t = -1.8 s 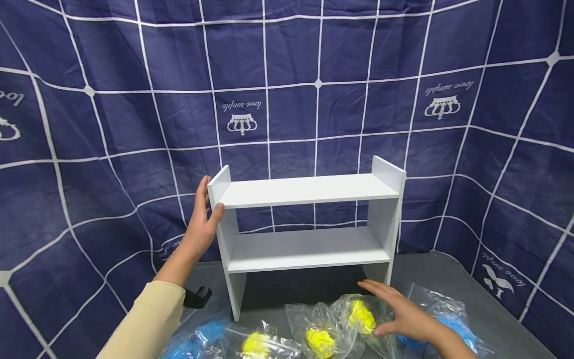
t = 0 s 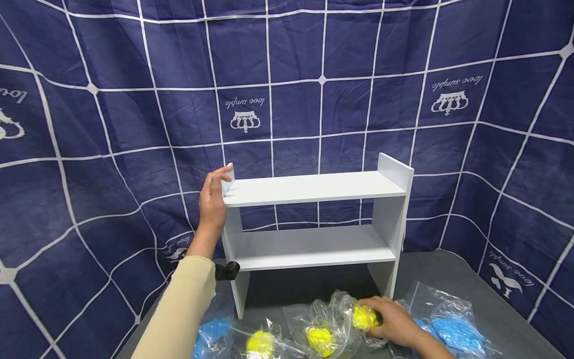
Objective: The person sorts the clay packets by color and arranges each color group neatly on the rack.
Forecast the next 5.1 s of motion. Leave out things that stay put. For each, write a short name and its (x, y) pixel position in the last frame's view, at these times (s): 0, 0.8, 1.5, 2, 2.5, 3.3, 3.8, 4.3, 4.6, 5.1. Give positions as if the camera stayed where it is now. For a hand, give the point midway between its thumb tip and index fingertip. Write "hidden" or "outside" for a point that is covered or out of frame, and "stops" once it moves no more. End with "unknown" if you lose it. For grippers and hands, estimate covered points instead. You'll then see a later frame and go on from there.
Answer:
yellow clay in clear bag: (363, 317) (370, 304) (369, 265) (368, 208) (359, 163) (360, 173) (358, 176) stops
right hand: (359, 324) (370, 308) (374, 269) (373, 211) (364, 162) (360, 170) (359, 169) (361, 168) (363, 192) (346, 266)

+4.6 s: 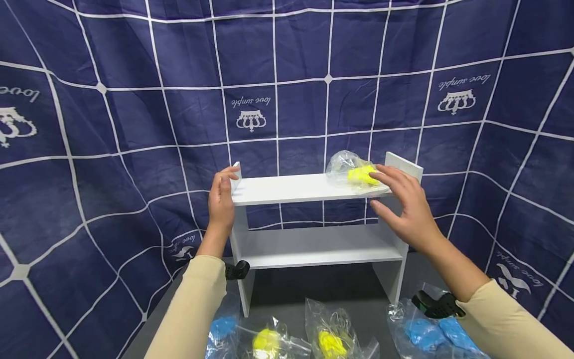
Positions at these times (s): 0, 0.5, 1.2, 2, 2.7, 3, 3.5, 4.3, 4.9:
yellow clay in clear bag: (332, 344) (332, 344) (332, 344) (331, 344) (331, 344) (333, 342) (336, 312) (329, 215) (313, 161)
right hand: (371, 191) (354, 265) (329, 340) (325, 351) (327, 353) (330, 348) (338, 312) (335, 214) (313, 159)

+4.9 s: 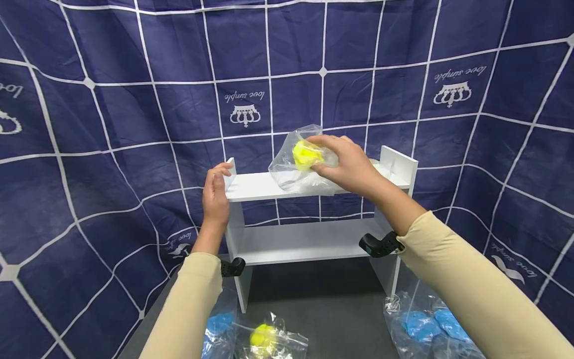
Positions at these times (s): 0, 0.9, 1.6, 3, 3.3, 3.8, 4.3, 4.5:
yellow clay in clear bag: (307, 157) (314, 169) (312, 175) stops
right hand: (307, 154) (315, 162) (312, 154) (271, 293) (258, 325) (255, 348) stops

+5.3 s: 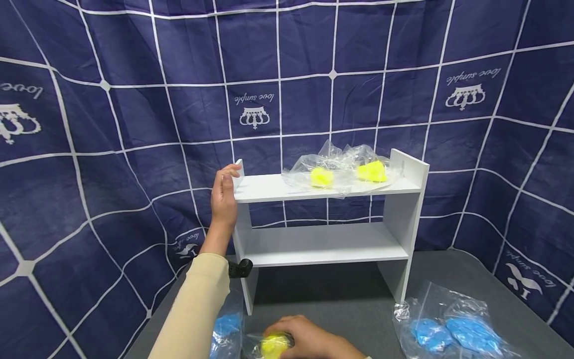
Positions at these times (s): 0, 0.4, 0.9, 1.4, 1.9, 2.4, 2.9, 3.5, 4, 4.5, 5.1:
yellow clay in clear bag: (274, 346) (280, 338) (281, 299) (283, 220) (274, 163) (277, 165) (276, 174) stops
right hand: (267, 354) (270, 343) (273, 303) (277, 222) (267, 160) (271, 161) (266, 169) (266, 166) (279, 193) (314, 229) (370, 277)

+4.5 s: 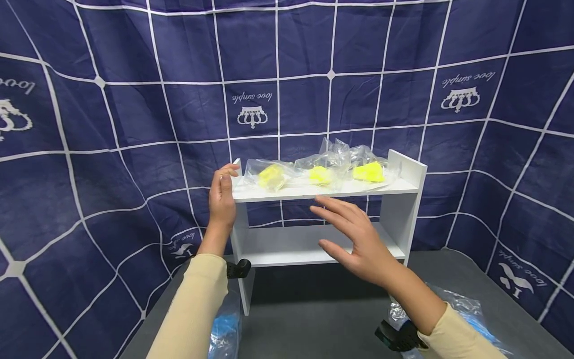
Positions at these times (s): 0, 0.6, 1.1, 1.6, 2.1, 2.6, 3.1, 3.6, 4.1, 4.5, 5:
blue clay in clear bag: (423, 329) (423, 329) (423, 329) (423, 329) (426, 328) (424, 329) (423, 330) (426, 313) (430, 302) (424, 287) (412, 261)
right hand: (313, 229) (368, 277) (410, 316) (423, 332) (419, 340) (418, 342) (420, 344) (415, 320) (420, 302) (416, 285) (400, 255)

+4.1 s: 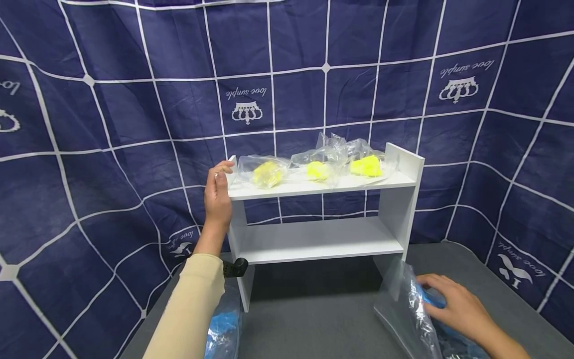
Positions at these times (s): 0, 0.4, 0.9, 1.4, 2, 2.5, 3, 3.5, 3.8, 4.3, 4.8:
blue clay in clear bag: (428, 298) (421, 283) (410, 256) (391, 236) (370, 238) (362, 234) (365, 233) (372, 237) stops
blue clay in clear bag: (457, 336) (457, 336) (457, 336) (457, 336) (457, 336) (457, 336) (457, 336) (457, 336) (457, 336) (457, 336) (436, 330)
right hand: (419, 297) (415, 280) (398, 250) (382, 232) (362, 227) (358, 230) (369, 236) (389, 244) (408, 257) (432, 306) (432, 326)

